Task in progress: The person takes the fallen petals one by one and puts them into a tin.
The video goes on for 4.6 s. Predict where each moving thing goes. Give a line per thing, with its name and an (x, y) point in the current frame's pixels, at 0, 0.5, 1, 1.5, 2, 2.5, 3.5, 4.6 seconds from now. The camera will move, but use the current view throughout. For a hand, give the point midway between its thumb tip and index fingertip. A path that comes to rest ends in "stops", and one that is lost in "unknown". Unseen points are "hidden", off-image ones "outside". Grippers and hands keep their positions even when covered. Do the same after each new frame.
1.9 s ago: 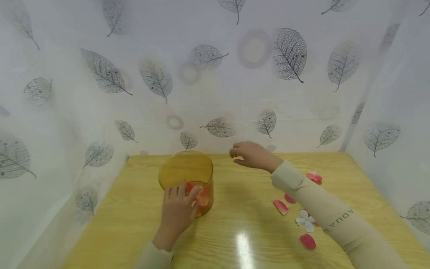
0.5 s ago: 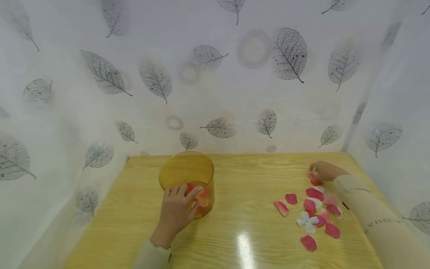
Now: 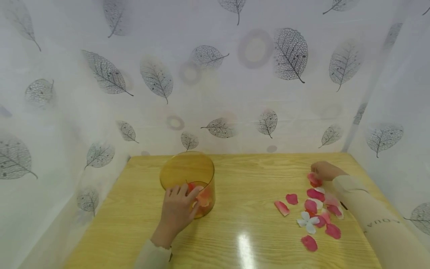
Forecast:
pink petal with pale edge: (312, 178) (304, 168) (256, 151) (212, 154) (201, 164) hidden hidden hidden
small red petal: (316, 183) (307, 175) (272, 159) (276, 170) (280, 180) stops
right hand: (314, 176) (307, 166) (261, 151) (215, 155) (201, 167) (219, 161) (283, 173) (280, 180)

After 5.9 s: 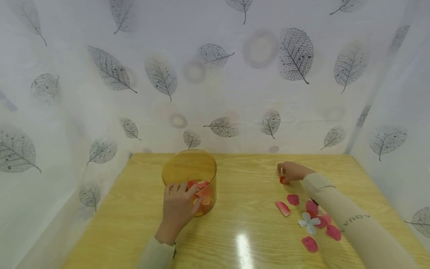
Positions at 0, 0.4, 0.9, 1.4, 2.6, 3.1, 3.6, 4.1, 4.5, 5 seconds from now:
small red petal: (283, 179) (284, 179) (284, 177) (254, 147) hidden hidden hidden hidden hidden hidden
right hand: (281, 179) (282, 181) (284, 179) (251, 152) (223, 163) (252, 168) (284, 180) (290, 199) (292, 200) (292, 196)

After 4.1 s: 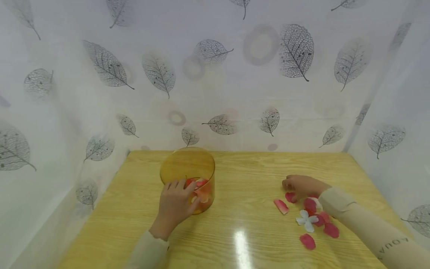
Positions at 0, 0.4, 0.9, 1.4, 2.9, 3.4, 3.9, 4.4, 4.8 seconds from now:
round dark pink petal: (291, 197) (291, 197) (290, 192) (288, 182) (203, 171) (196, 182) stops
right hand: (289, 197) (291, 198) (290, 194) (288, 186) (201, 167) (233, 161) (284, 171) (292, 194) (279, 206)

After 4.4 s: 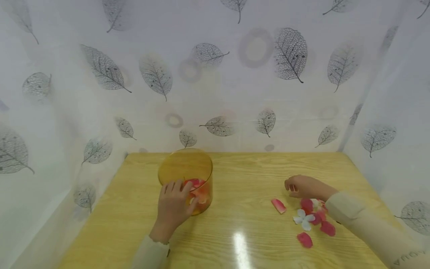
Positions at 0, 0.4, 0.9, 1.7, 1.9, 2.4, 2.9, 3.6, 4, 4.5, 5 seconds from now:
narrow pink petal: (278, 205) (278, 205) (278, 205) (237, 158) (218, 154) (201, 158) hidden hidden hidden hidden hidden
right hand: (289, 194) (276, 206) (278, 203) (233, 159) (215, 155) (197, 159) (197, 164) (252, 168) (291, 178) (310, 187) (311, 189)

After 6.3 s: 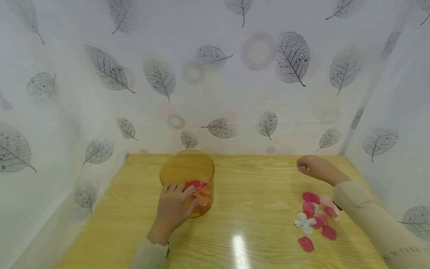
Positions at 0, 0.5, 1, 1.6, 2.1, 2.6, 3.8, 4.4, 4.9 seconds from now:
small white petal: (302, 169) (232, 151) (196, 158) (197, 183) stops
right hand: (299, 171) (229, 154) (193, 163) (183, 170) (205, 167) (281, 173) (306, 198) stops

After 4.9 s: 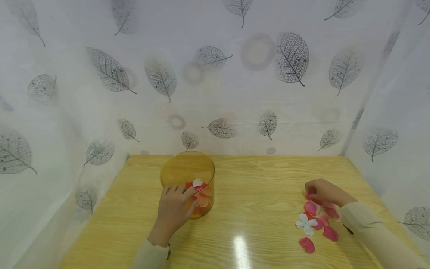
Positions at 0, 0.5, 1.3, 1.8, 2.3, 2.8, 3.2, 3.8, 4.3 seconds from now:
broad dark pink petal: (311, 192) (305, 177) (211, 147) (181, 169) hidden hidden hidden hidden hidden
right hand: (309, 197) (303, 182) (212, 151) (180, 171) (178, 175) (198, 169) (249, 163) (320, 188) (330, 203)

